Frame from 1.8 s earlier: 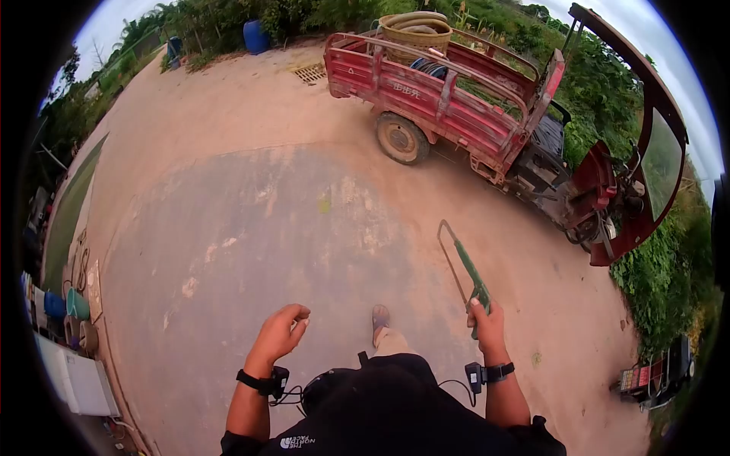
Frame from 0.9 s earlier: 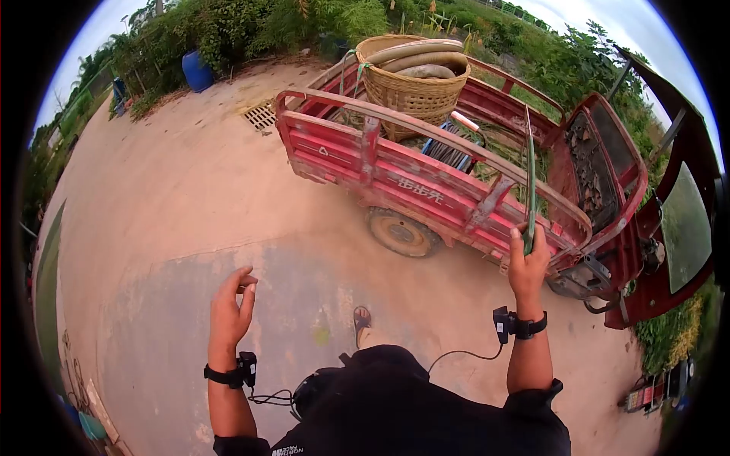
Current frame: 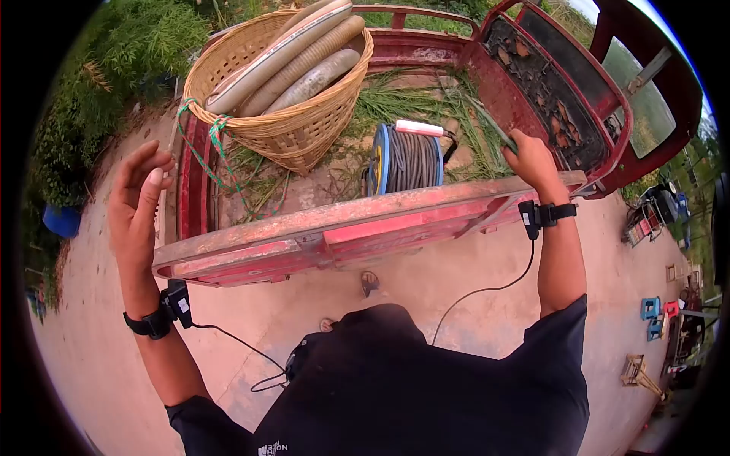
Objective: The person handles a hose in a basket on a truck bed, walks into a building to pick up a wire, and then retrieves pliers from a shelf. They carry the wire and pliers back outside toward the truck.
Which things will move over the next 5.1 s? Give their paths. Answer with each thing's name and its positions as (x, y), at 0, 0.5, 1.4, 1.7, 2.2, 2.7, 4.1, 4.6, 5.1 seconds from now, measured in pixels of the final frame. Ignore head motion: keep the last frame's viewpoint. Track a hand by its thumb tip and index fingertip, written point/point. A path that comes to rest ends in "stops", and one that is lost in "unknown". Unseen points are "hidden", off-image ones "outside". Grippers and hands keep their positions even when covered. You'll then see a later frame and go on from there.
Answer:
green-handled hacksaw: (493, 123) (465, 175) (411, 168) (411, 168) (411, 168) hidden hidden hidden hidden
beige corrugated hose: (294, 63) (308, 36) (307, 78) (309, 82) (290, 74) (296, 86) (261, 95) (233, 92) (176, 92)
left hand: (157, 168)/(158, 142) (313, 46)/(294, 32) (287, 85)/(287, 58) (288, 84)/(289, 60) (284, 111)/(293, 84) (256, 150)/(258, 132) (117, 358)/(116, 353) (95, 264)/(97, 260) (101, 191)/(106, 182)
right hand: (510, 145)/(516, 140) (490, 187)/(486, 176) (335, 5)/(342, 19) (324, 12)/(340, 13) outside (388, 59)/(403, 45) (173, 113)/(208, 98) (171, 118)/(193, 97) (130, 141)/(140, 116)

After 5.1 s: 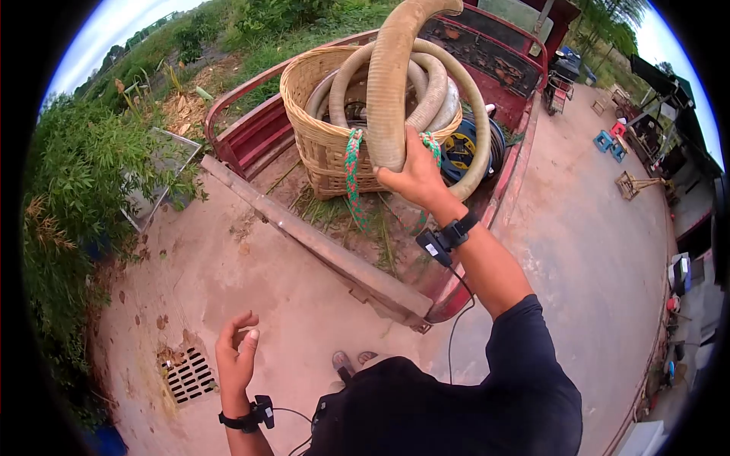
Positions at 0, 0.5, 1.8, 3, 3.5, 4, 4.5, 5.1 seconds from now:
beige corrugated hose: (405, 103) (460, 116) (552, 165) (525, 187) (597, 166) (609, 162) (606, 168) (532, 177)
left hand: (255, 330)/(248, 313) (512, 155)/(486, 126) (570, 206)/(566, 187) (566, 219)/(563, 196) (592, 208)/(593, 184) (602, 214)/(598, 196) (597, 219)/(594, 205) (569, 201)/(568, 178)
right hand: (382, 166)/(396, 126) (424, 238)/(445, 192) (592, 191)/(575, 171) (577, 199)/(564, 199) (609, 201)/(605, 172) (626, 203)/(628, 175) (626, 215)/(629, 188) (577, 198)/(577, 171)

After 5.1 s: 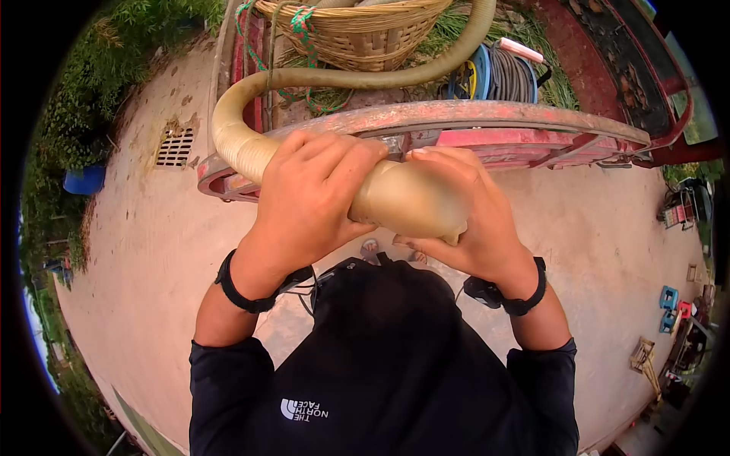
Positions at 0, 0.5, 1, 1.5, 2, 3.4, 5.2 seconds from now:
beige corrugated hose: (257, 85) (264, 78) (264, 78) (257, 77) (305, 47) (447, 59) (447, 59)
left hand: (372, 207)/(382, 150) (364, 204)/(372, 135) (367, 193)/(369, 125) (359, 206)/(362, 137) (319, 192)/(301, 115) (311, 106)/(314, 62) (597, 184)/(594, 178)
right hand: (414, 229)/(423, 157) (402, 211)/(415, 142) (425, 208)/(413, 184) (413, 230)/(402, 201) (448, 223)/(449, 191) (475, 309)/(477, 306) (614, 320)/(614, 323)

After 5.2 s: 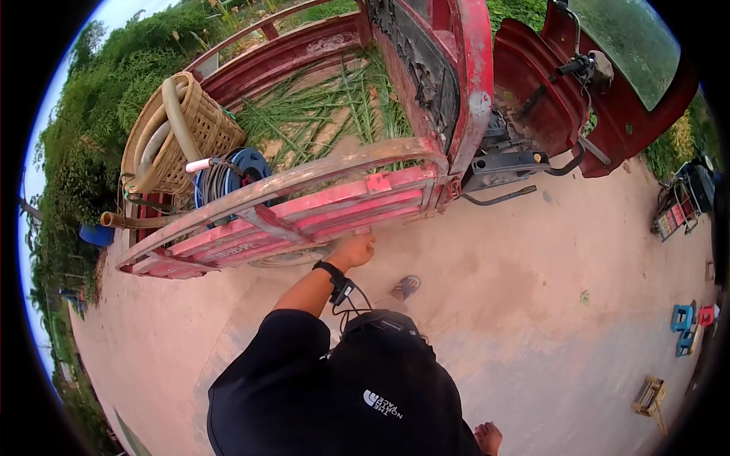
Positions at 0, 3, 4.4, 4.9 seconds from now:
left hand: (370, 248)/(373, 240) (694, 343)/(694, 343) unknown
right hand: (489, 419)/(486, 424) (659, 393)/(657, 393) unknown

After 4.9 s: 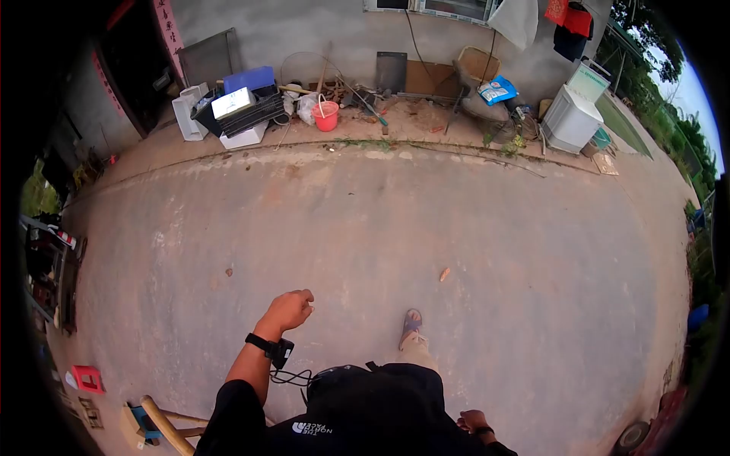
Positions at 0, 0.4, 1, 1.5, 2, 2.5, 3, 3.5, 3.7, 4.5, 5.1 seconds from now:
long looped metal wire: hidden (305, 53) (305, 53) (305, 53) (305, 53) (305, 53) (295, 54) (302, 28) (317, 11) (363, 3) (317, 45)
left hand: (309, 307)/(308, 300) (277, 289)/(273, 291) (305, 144)/(305, 146) (313, 119)/(313, 122) (282, 86)/(282, 89) (301, 69)/(300, 72) (300, 64)/(298, 68) (290, 79)/(289, 83) (278, 88)/(278, 91) (314, 90)/(314, 94) (352, 41)/(342, 49)
right hand: (461, 410)/(460, 413) (483, 230)/(481, 232) (430, 172)/(431, 176) (392, 76)/(391, 77) (365, 70)/(366, 73) (334, 69)/(336, 67) (317, 49)/(317, 52) (314, 22)/(317, 21) (323, 5)/(326, 3) outside outside/(362, 1)

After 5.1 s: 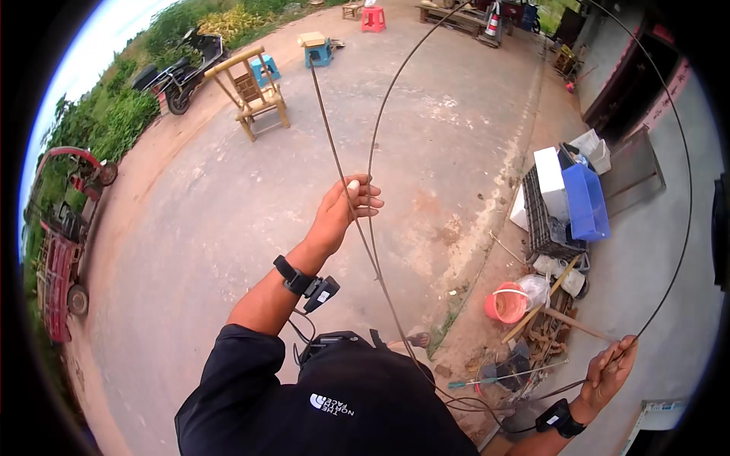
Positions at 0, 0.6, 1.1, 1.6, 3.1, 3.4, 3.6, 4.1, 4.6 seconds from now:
long looped metal wire: (502, 205) (152, 227) (95, 269) (75, 240) (45, 238) (41, 252) (37, 255) (39, 256) hidden
left hand: (356, 183)/(371, 180) (115, 306)/(121, 301) (94, 313)/(99, 311) (75, 293)/(77, 289) (91, 321)/(90, 321) (82, 322)/(83, 322) (68, 319)/(70, 320) (81, 315)/(84, 318) (67, 324)/(67, 325)
right hand: (615, 358)/(622, 342) (164, 176)/(172, 161) (89, 202)/(89, 199) (72, 199)/(73, 194) (42, 226)/(42, 223) (38, 236)/(38, 235) (33, 237)/(34, 236) (41, 245)/(41, 240) (79, 262)/(80, 262)

